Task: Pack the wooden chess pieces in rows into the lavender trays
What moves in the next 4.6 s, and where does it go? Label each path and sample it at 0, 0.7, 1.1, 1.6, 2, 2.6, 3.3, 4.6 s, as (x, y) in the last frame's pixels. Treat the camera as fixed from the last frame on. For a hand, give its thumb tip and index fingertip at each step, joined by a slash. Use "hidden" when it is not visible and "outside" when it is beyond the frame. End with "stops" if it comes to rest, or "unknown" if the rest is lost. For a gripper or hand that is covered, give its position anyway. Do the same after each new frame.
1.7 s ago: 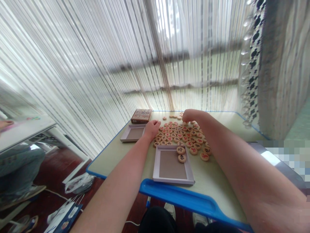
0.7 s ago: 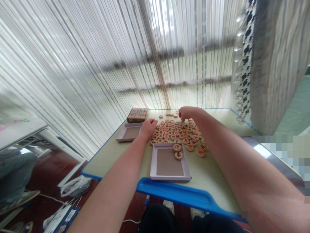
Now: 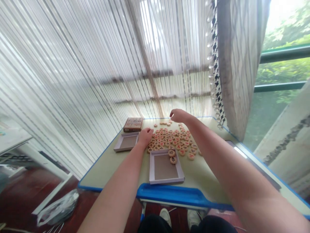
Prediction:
round wooden chess piece: hidden hidden (160, 137) (173, 152) (174, 152) (174, 152) hidden hidden
round wooden chess piece: hidden hidden hidden hidden (181, 139) (181, 140) (175, 156) (176, 157)
right hand: (175, 119)/(173, 118) (184, 134)/(184, 136) (188, 135)/(186, 133) (182, 137)/(182, 134) (183, 142)/(181, 141) (184, 143)/(181, 141) (179, 164)/(178, 158) (178, 164)/(176, 160)

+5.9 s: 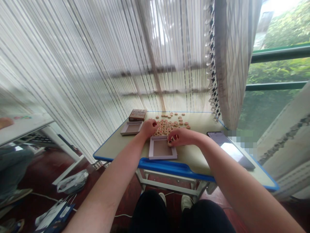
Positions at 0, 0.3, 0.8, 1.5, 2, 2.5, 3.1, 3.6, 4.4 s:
round wooden chess piece: hidden hidden hidden hidden hidden (174, 125) (175, 135) (166, 147) (165, 149)
left hand: (156, 126)/(156, 126) (162, 126)/(165, 126) (165, 125)/(163, 129) (162, 128)/(163, 128) (162, 123)/(162, 120) (158, 120)/(156, 118) (168, 134)/(167, 131) (153, 131)/(152, 133) (153, 129)/(152, 132)
right hand: (173, 146)/(170, 141) (176, 128)/(173, 126) (175, 128)/(173, 130) (174, 128)/(171, 128) (174, 127)/(172, 127) (174, 125)/(171, 123) (171, 138)/(171, 130) (166, 152)/(167, 146) (163, 151)/(162, 149)

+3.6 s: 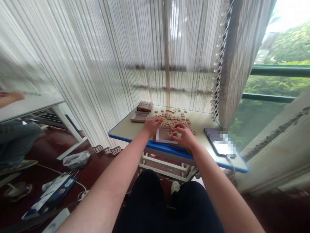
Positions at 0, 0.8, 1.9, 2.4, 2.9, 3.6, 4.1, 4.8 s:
right hand: (171, 136)/(171, 132) (168, 136)/(167, 135) (171, 136)/(170, 136) (173, 137)/(172, 136) (174, 137)/(171, 136) (174, 136)/(172, 136) (177, 132)/(175, 130) (184, 122)/(180, 121)

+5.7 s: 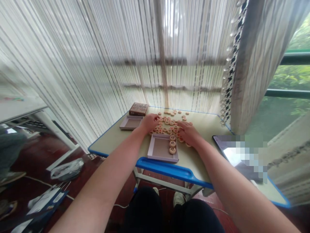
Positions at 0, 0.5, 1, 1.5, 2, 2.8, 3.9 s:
lavender cardboard tray: (163, 148) (163, 148) (163, 148) (163, 148) (163, 148) (163, 148) (163, 139)
left hand: (159, 120)/(160, 119) (160, 122)/(160, 122) (159, 121)/(161, 119) (161, 122)/(162, 121) (162, 123)/(163, 123) (164, 135)/(165, 133) (165, 129)/(166, 125)
right hand: (180, 128)/(175, 123) (194, 128)/(193, 126) (188, 128)/(184, 126) (183, 127)/(180, 123) (185, 128)/(183, 128) (186, 126)/(186, 125) (178, 127)/(177, 123)

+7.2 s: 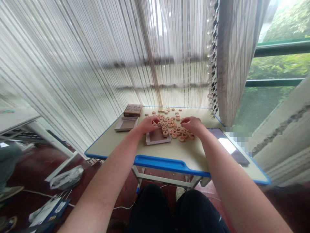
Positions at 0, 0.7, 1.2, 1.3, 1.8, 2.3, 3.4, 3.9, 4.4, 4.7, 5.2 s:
round wooden chess piece: hidden (179, 132) (160, 136) (160, 136) (159, 141) (161, 140) (164, 140) (166, 138) stops
left hand: (156, 127)/(160, 122) (155, 126)/(161, 125) (156, 126)/(161, 125) (157, 126)/(161, 125) (157, 126)/(161, 125) (156, 125)/(161, 125) (159, 125)/(161, 124) (159, 126)/(161, 125) (160, 125)/(161, 125) (161, 134)/(162, 123) (163, 141)/(164, 122)
right hand: (183, 125)/(182, 125) (178, 133)/(178, 131) (160, 139)/(160, 137) (159, 140)/(160, 137) (158, 146)/(156, 144) (161, 146)/(158, 143) (163, 143)/(162, 144) (164, 141)/(166, 142) (170, 132)/(165, 133) (182, 122)/(176, 118) (179, 123)/(176, 121)

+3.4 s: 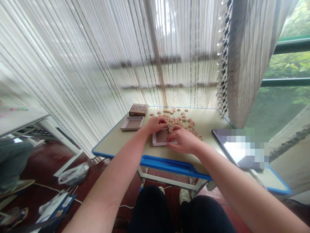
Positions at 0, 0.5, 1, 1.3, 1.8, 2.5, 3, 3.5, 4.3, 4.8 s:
left hand: (165, 125)/(166, 124) (165, 125)/(166, 125) (166, 125)/(166, 125) (167, 134)/(168, 123) (169, 141)/(170, 122) (164, 125)/(164, 118) (158, 121)/(159, 120) unknown
right hand: (169, 143)/(168, 145) (171, 141)/(172, 143) (177, 133)/(171, 133) (189, 122)/(183, 118) (185, 123)/(182, 121) (190, 123)/(190, 121) (190, 126)/(189, 124) (185, 127)/(184, 125) (191, 126)/(192, 124) (197, 124)/(195, 120)

